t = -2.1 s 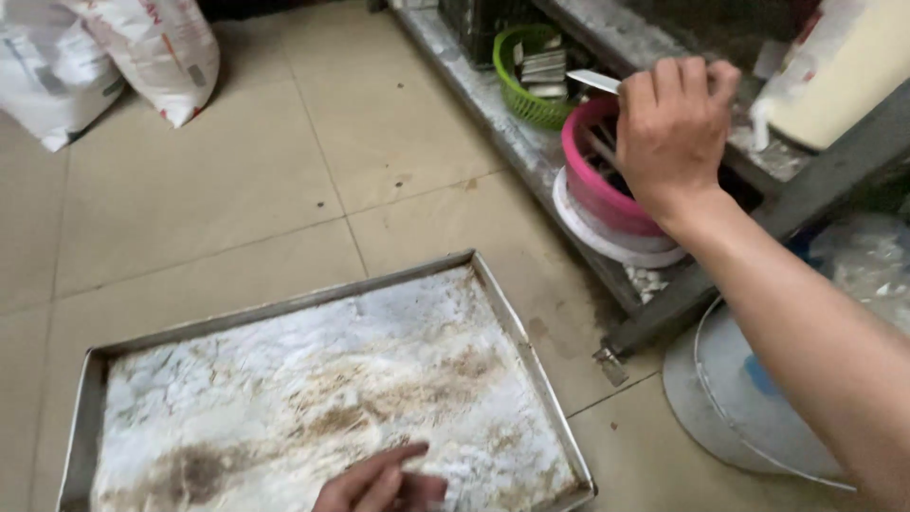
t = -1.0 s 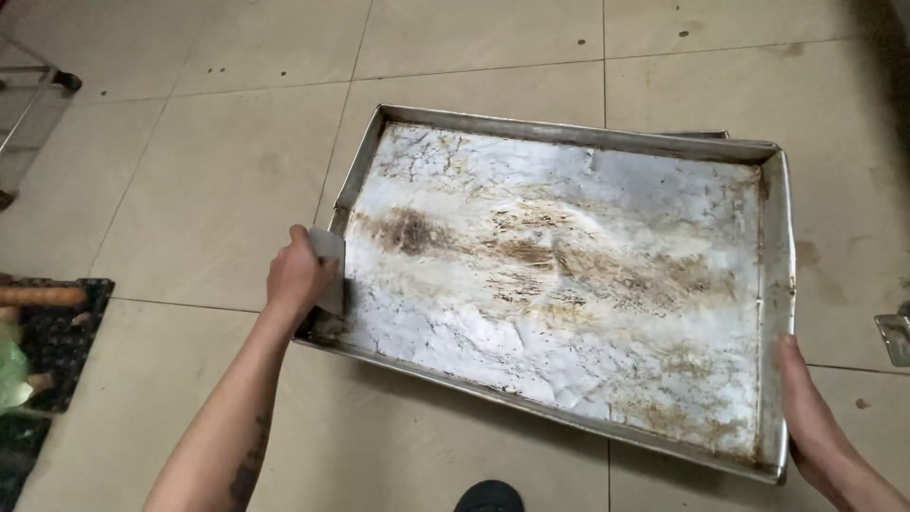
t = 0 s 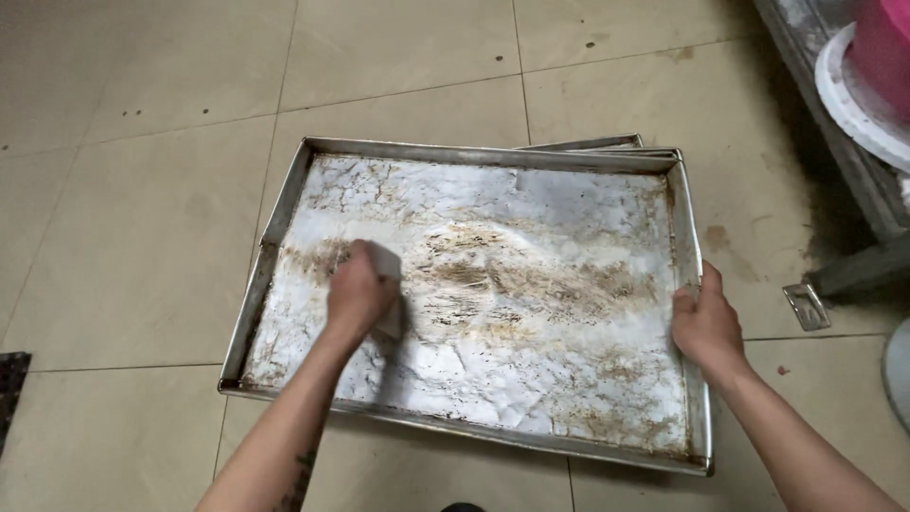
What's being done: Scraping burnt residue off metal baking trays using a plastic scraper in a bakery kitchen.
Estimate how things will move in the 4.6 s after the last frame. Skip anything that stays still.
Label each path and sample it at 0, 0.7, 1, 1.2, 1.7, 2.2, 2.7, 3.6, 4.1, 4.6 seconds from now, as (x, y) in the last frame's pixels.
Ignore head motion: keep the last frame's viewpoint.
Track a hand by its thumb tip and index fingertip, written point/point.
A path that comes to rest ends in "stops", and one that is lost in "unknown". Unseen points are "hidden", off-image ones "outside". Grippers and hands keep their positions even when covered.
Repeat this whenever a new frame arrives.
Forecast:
white plastic scraper: (384, 284) (488, 297) (487, 291) (552, 292) (582, 314) (358, 229) (436, 195) (540, 171) (587, 198) (597, 191)
left hand: (404, 274)/(393, 264) (480, 290)/(467, 267) (474, 258)/(478, 275) (540, 290)/(529, 258) (566, 324)/(565, 299) (364, 215)/(340, 202) (428, 189)/(436, 162) (538, 185)/(539, 182) (571, 196)/(571, 202) (579, 189)/(593, 182)
right hand: (680, 292)/(702, 260) (679, 299)/(699, 265) (680, 299)/(703, 266) (679, 299)/(700, 268) (683, 299)/(704, 270) (686, 297)/(707, 268) (683, 300)/(704, 273) (696, 285)/(702, 271) stops

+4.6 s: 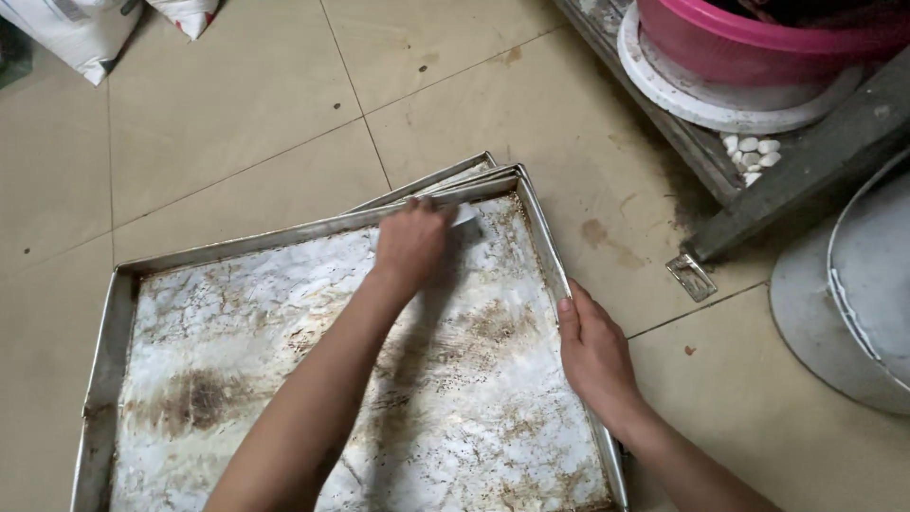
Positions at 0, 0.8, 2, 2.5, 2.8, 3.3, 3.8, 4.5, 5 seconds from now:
white plastic scraper: (452, 225) (522, 315) (489, 399) (468, 422) (358, 459) (496, 465) (542, 418) (525, 375) outside
deep scratched metal baking tray: (348, 377) (362, 361) (342, 410) (339, 423) (341, 424) (324, 421) (328, 423) (366, 429) (458, 355)
left hand: (433, 229)/(446, 216) (507, 312)/(534, 296) (480, 415)/(487, 389) (467, 416)/(437, 357) (364, 455)/(344, 405) (489, 454)/(443, 415) (540, 407)/(518, 373) (524, 367)/(516, 337) outside
right hand: (566, 300)/(567, 278) (573, 299)/(569, 284) (583, 367)/(587, 383) (571, 379)/(571, 399) (570, 384)/(569, 408) (567, 389)/(560, 410) (577, 383)/(568, 404) (617, 351)/(581, 401) (600, 413)/(580, 398)

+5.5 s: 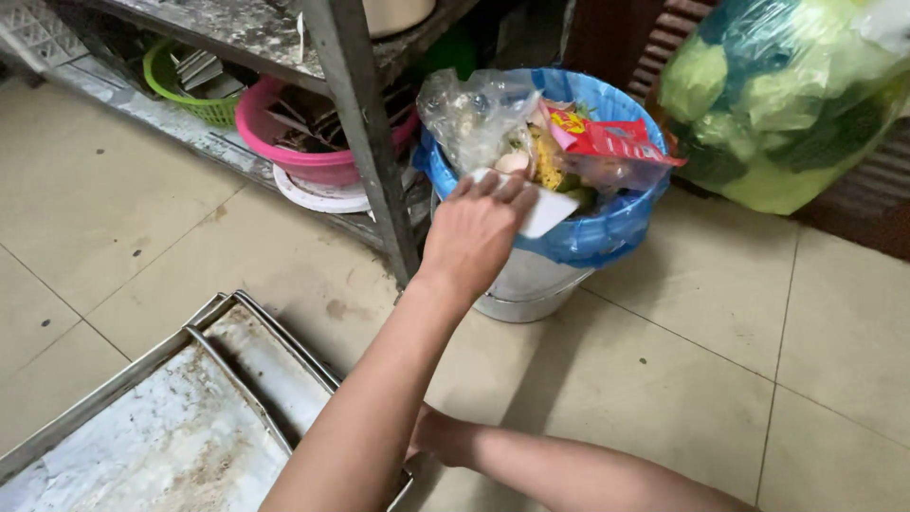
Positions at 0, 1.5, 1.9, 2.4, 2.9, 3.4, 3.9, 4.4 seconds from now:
white plastic scraper: (526, 202) outside outside outside outside outside outside outside
metal baking tray with burnt spots: (270, 367) (270, 367) (270, 367) (270, 367) (270, 367) (270, 367) (191, 501) (221, 479)
left hand: (504, 213)/(536, 183) outside unknown

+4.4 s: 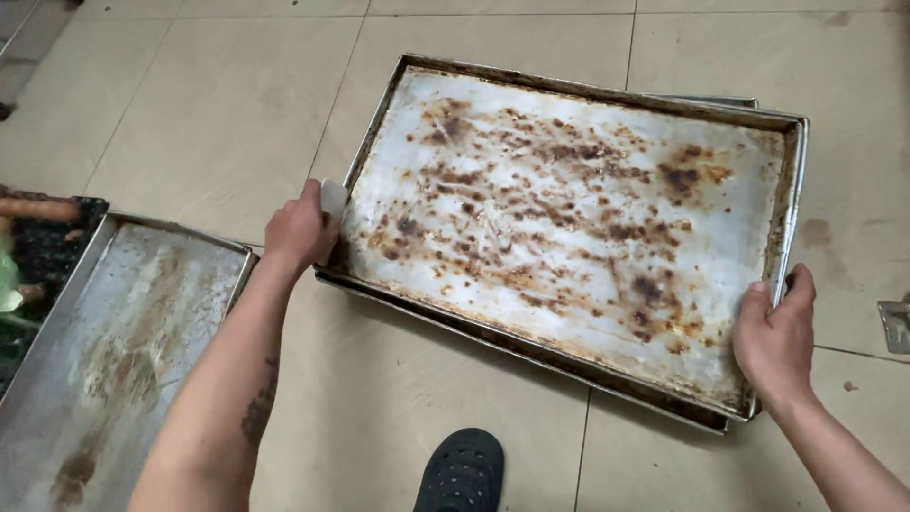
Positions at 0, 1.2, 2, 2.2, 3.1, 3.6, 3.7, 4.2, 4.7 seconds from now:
white plastic scraper: (331, 213) (400, 237) (512, 194) (697, 286) (681, 181) (500, 96) (588, 129) (556, 107) (770, 149)
metal baking tray with burnt spots: (555, 228) (562, 229) (550, 234) (553, 233) (540, 237) (545, 245) (541, 243) (525, 235) (510, 223)
left hand: (330, 217)/(312, 195) (409, 246)/(394, 228) (501, 199)/(501, 193) (668, 270)/(667, 236) (657, 186)/(665, 171) (506, 107)/(499, 100) (595, 133)/(590, 125) (563, 122)/(560, 114) (750, 152)/(776, 142)
right hand: (754, 284)/(805, 265) (762, 280)/(791, 264) (771, 282)/(799, 266) (771, 280)/(803, 264) (777, 281)/(800, 267) (779, 282)/(800, 269) (778, 283)/(798, 269) (787, 282)/(801, 269) (798, 284)/(802, 268)

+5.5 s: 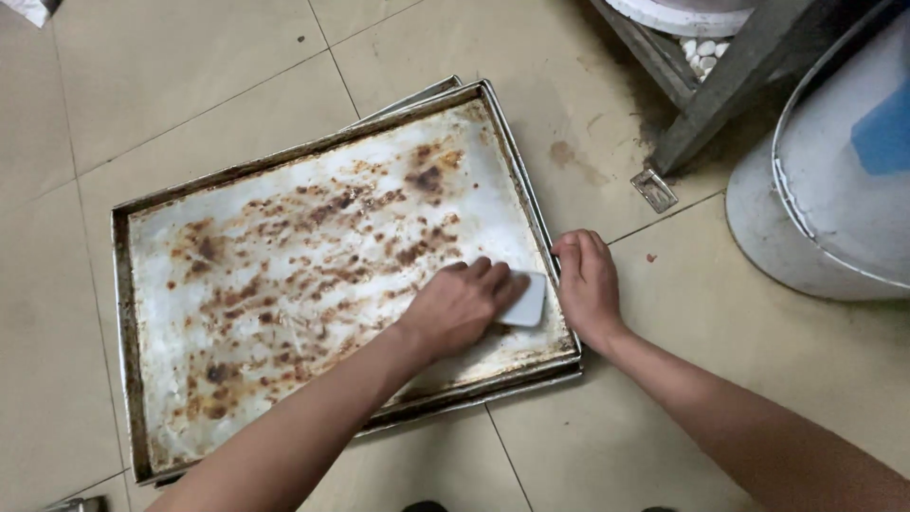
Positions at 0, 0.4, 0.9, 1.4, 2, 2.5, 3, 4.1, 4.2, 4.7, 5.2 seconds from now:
white plastic scraper: (515, 299) (528, 306) (532, 312) (458, 225) (458, 169) (496, 218) (524, 279) (444, 271) (432, 251) (494, 336) (511, 345)
metal baking tray with burnt spots: (334, 277) (320, 295) (325, 292) (321, 290) (328, 296) (332, 272) (329, 289) (325, 294) (331, 294) (326, 293) (328, 307)
left hand: (501, 299)/(509, 266) (516, 310)/(525, 306) (524, 324)/(532, 318) (448, 242)/(444, 225) (447, 176)/(454, 170) (479, 222)/(485, 212) (504, 282)/(511, 279) (431, 289)/(436, 265) (429, 263)/(433, 232) (484, 350)/(490, 312) (509, 352)/(518, 324)
right hand: (574, 243)/(565, 250) (590, 321)/(582, 328) (573, 340)/(572, 338) (567, 343)/(568, 341) (570, 340)/(572, 341) (569, 338)/(571, 339) (571, 343)/(573, 344) (553, 362)/(528, 383) (554, 365)/(528, 382) (560, 361)/(523, 384) (571, 351)/(527, 380)

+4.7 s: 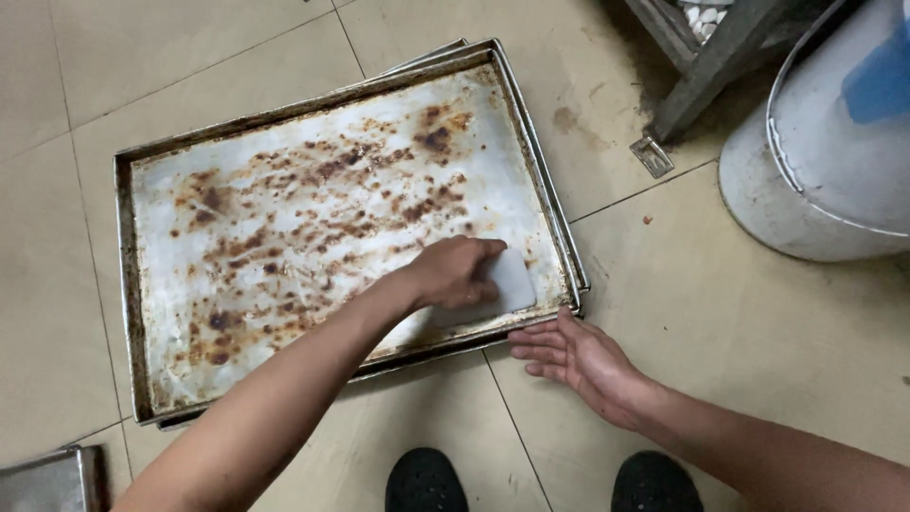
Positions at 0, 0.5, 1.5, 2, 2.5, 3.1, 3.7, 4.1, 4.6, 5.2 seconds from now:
white plastic scraper: (500, 283) (518, 290) (492, 292) (587, 243) outside (365, 163) (283, 314) (441, 282) (484, 283) (304, 318)
metal baking tray with burnt spots: (338, 232) (341, 244) (328, 294) (331, 265) (426, 196) (355, 263) (354, 249) (342, 256) (330, 263) (349, 245)
left hand: (491, 295)/(497, 261) (517, 295)/(525, 271) (498, 289)/(510, 273) (589, 215)/(605, 201) outside (355, 176)/(353, 163) (277, 312)/(265, 278) (437, 289)/(428, 270) (477, 273)/(466, 253) (297, 306)/(300, 277)
right hand: (565, 307)/(527, 329) (576, 297)/(531, 325) (590, 284)/(539, 324) (553, 327)/(528, 352) (589, 321)/(572, 310) (565, 272)/(566, 267) (546, 266)/(566, 269) (554, 268)/(563, 266) (554, 270)/(561, 274) (520, 237)/(531, 250)

